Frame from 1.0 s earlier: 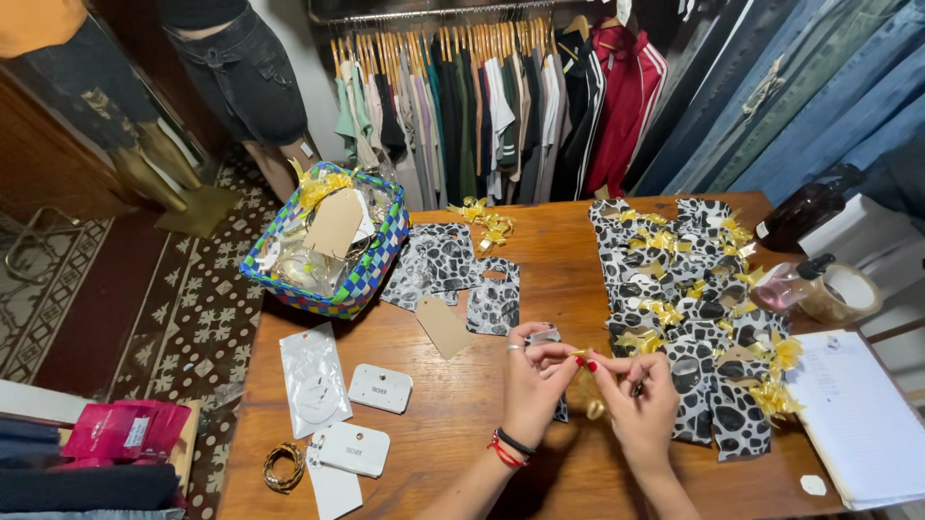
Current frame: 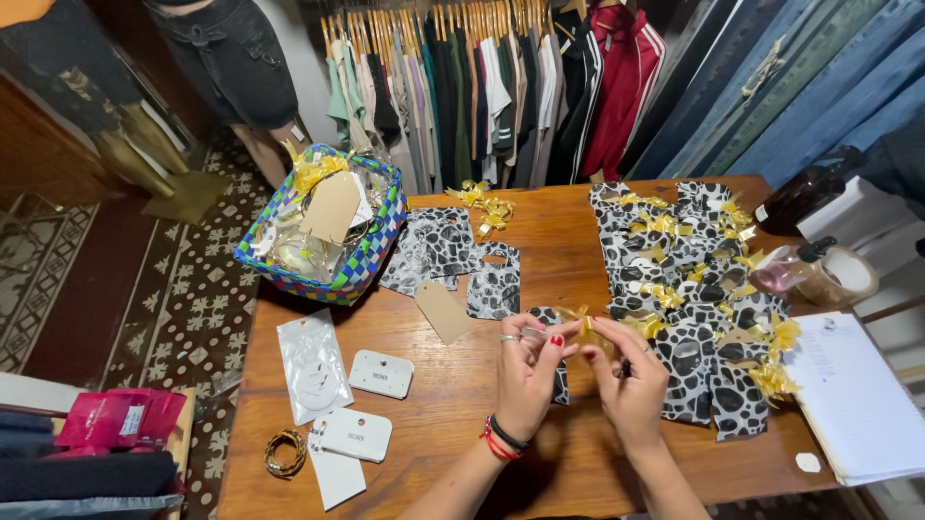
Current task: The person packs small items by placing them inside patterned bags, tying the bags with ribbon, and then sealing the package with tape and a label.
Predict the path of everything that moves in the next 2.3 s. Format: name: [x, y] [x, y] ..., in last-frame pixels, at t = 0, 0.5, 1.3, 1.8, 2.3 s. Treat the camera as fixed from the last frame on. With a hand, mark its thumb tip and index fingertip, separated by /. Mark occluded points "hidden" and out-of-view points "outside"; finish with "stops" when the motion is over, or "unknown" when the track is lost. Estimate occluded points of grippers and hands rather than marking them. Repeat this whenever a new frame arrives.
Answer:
yellow ribbon: [585, 332] [603, 341] [573, 370] [583, 371] [574, 379]
small dark scissors: [624, 367] [661, 356] [620, 358] [611, 360] [599, 361]
left hand: [558, 338]/[546, 333] [540, 341]/[507, 317] [554, 339]/[535, 327] [559, 346]/[544, 334] [551, 338]/[529, 325]
right hand: [589, 346]/[592, 324] [613, 346]/[615, 331] [580, 359]/[585, 349] [581, 367]/[575, 348] [563, 370]/[567, 369]

